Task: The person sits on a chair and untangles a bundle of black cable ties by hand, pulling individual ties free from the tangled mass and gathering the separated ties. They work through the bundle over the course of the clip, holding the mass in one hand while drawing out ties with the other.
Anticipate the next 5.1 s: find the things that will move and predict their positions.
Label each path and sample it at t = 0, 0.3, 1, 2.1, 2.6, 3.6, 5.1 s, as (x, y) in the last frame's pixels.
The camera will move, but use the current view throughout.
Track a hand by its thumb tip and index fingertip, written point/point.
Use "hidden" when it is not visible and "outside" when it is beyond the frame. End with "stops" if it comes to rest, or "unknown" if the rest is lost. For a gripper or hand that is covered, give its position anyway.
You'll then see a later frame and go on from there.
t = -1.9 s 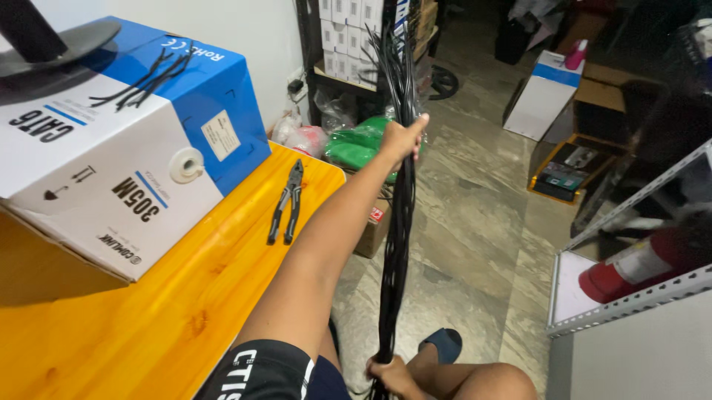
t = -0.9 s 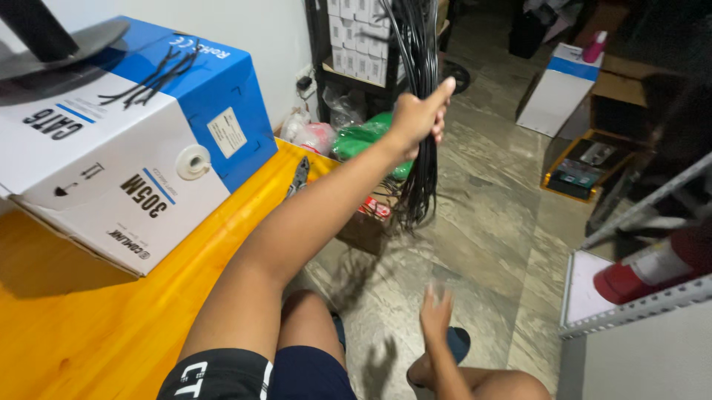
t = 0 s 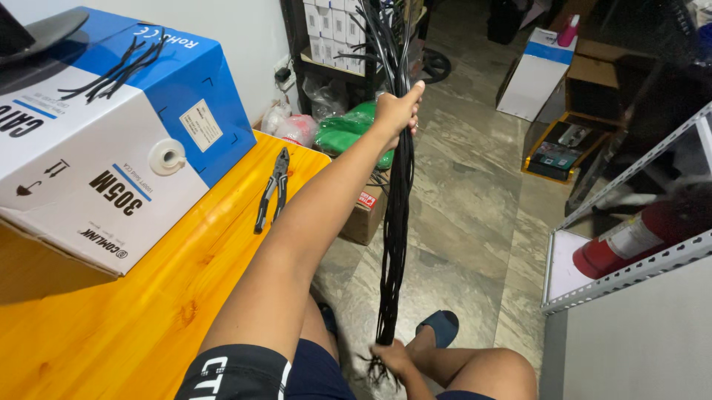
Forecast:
bundle of black cable ties: (400, 178) (401, 160) (385, 199) (381, 196) (390, 196) (371, 213) (363, 202)
left hand: (428, 76)/(423, 98) (423, 69)/(416, 93) (396, 162)/(403, 174) (391, 203)/(393, 217) (396, 210)/(404, 220) (379, 192)/(390, 190) (374, 178)/(388, 183)
right hand: (361, 336)/(367, 341) (381, 338)/(388, 343) (367, 211)/(372, 218) (387, 142)/(380, 146) (428, 129)/(397, 139) (376, 211)/(369, 218) (366, 229)/(381, 202)

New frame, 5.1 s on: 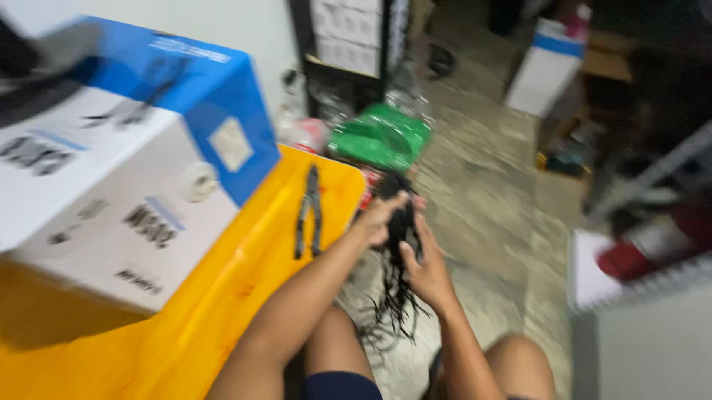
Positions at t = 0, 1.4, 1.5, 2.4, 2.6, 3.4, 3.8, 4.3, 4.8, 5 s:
bundle of black cable ties: (398, 217) (411, 164) (409, 150) (380, 22) (369, 6) (370, 21) (402, 25) (422, 54) (454, 48) (473, 14)
left hand: (408, 191)/(422, 195) (412, 135)/(430, 149) (417, 120)/(431, 132) outside outside outside outside outside (486, 9)/(480, 40) (497, 41)/(479, 71)
right hand: (404, 246)/(418, 217) (395, 167)/(393, 182) (396, 151)/(392, 169) outside/(346, 4) outside/(345, 2) (362, 75)/(365, 86) (412, 131)/(412, 139) (438, 188)/(433, 194) outside outside

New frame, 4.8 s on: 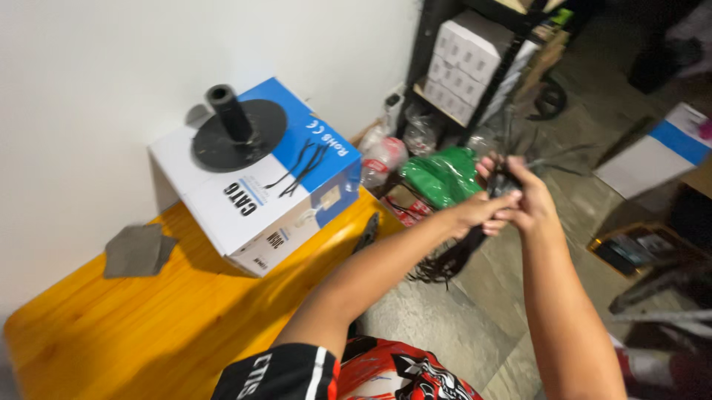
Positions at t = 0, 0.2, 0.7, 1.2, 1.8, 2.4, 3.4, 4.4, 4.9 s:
bundle of black cable ties: (492, 206) (509, 197) (497, 186) (504, 186) (485, 184) (488, 203) (491, 225) (469, 241) (465, 225)
left hand: (520, 197)/(508, 212) (512, 227)/(495, 236) (516, 205)/(502, 208) (519, 208)/(507, 211) (522, 136)/(500, 162) (512, 188)/(519, 191) (520, 191)/(528, 192) (493, 231)/(502, 232) (492, 208)/(497, 209)
right hand: (516, 156)/(492, 155) (537, 131)/(514, 130) (500, 135)/(504, 145) (509, 121)/(513, 147) (455, 212)/(450, 208) (467, 203)/(466, 208) (476, 245)/(462, 240) (487, 231)/(468, 231) (479, 205)/(467, 214)

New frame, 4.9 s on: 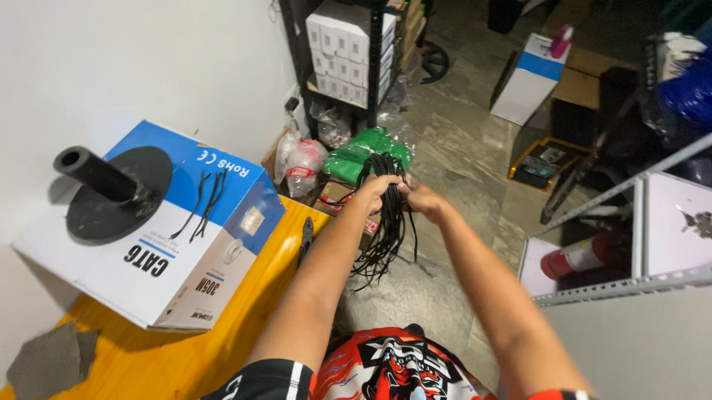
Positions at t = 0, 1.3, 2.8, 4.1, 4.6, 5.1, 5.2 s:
smaller bunch of black cable ties: hidden (406, 202) (419, 208) (426, 207) (423, 202) (422, 196) (423, 195)
right hand: (390, 177)/(385, 189) (405, 177)/(390, 191) (398, 174)/(392, 178) (393, 187)/(399, 190) (400, 166)/(400, 177) (401, 164)/(401, 172) (404, 161)/(405, 170)

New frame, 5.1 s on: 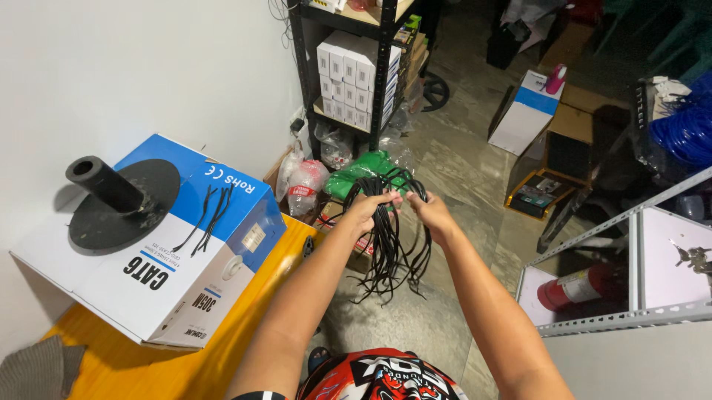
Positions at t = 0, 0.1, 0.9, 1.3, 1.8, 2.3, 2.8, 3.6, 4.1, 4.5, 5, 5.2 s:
bundle of black cable ties: (382, 217) (382, 217) (364, 221) (381, 216) (392, 217) (374, 215) (381, 214) (388, 210) (380, 214) (394, 216) (388, 218) (389, 219)
smaller bunch of black cable ties: (424, 220) (424, 219) (464, 215) (447, 209) (426, 218) (445, 218) (440, 215) (427, 224) (450, 213) (430, 225) stops
left hand: (397, 191)/(399, 191) (397, 191)/(399, 192) (360, 171)/(360, 184) (392, 180)/(398, 187) (412, 181)/(411, 184) (394, 184)/(393, 191) (395, 185)/(402, 184) (399, 184)/(409, 176) (394, 183)/(395, 189) (407, 189)/(409, 181) (403, 185)/(407, 186) (403, 186)/(408, 192)
right hand: (404, 188)/(404, 195) (407, 185)/(407, 194) (500, 169)/(493, 178) (442, 173)/(434, 175) (401, 193)/(404, 196) (422, 193)/(422, 197) (422, 186)/(430, 192) (403, 195)/(401, 200) (434, 174)/(442, 181) (400, 208)/(411, 203) (393, 209)/(403, 206) (398, 203)/(402, 204)

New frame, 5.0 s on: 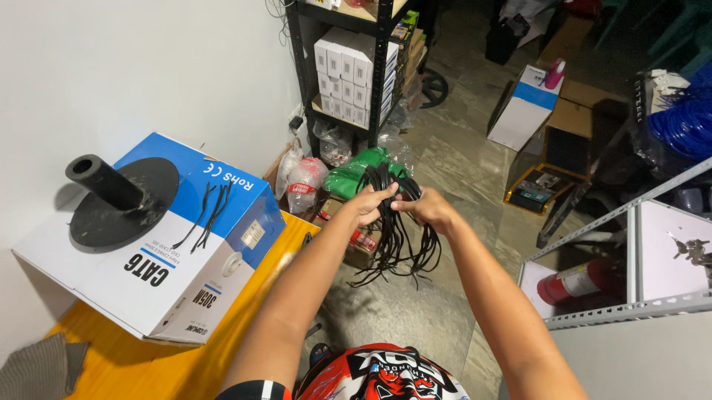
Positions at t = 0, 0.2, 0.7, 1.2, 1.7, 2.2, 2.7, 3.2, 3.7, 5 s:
bundle of black cable ties: (386, 213) (387, 215) (384, 216) (373, 216) (391, 208) (381, 214) (382, 211) (384, 212) (371, 207) (378, 210)
smaller bunch of black cable ties: (424, 220) (426, 219) (431, 216) (463, 201) (425, 213) (431, 213) (438, 209) (420, 215) (444, 215) (436, 212)
left hand: (401, 180)/(405, 181) (401, 181)/(405, 188) (399, 186)/(402, 191) (385, 185)/(388, 180) (407, 174)/(412, 170) (395, 178)/(392, 178) (395, 182)/(391, 170) (398, 180)/(398, 172) (383, 179)/(389, 174) (397, 180)/(397, 177)
right hand: (391, 204)/(401, 201) (396, 199)/(400, 200) (415, 185)/(413, 187) (456, 157)/(463, 162) (396, 194)/(407, 188) (411, 173)/(411, 182) (415, 179)/(432, 178) (394, 195)/(396, 196) (436, 177)/(442, 181) (425, 177)/(424, 180)

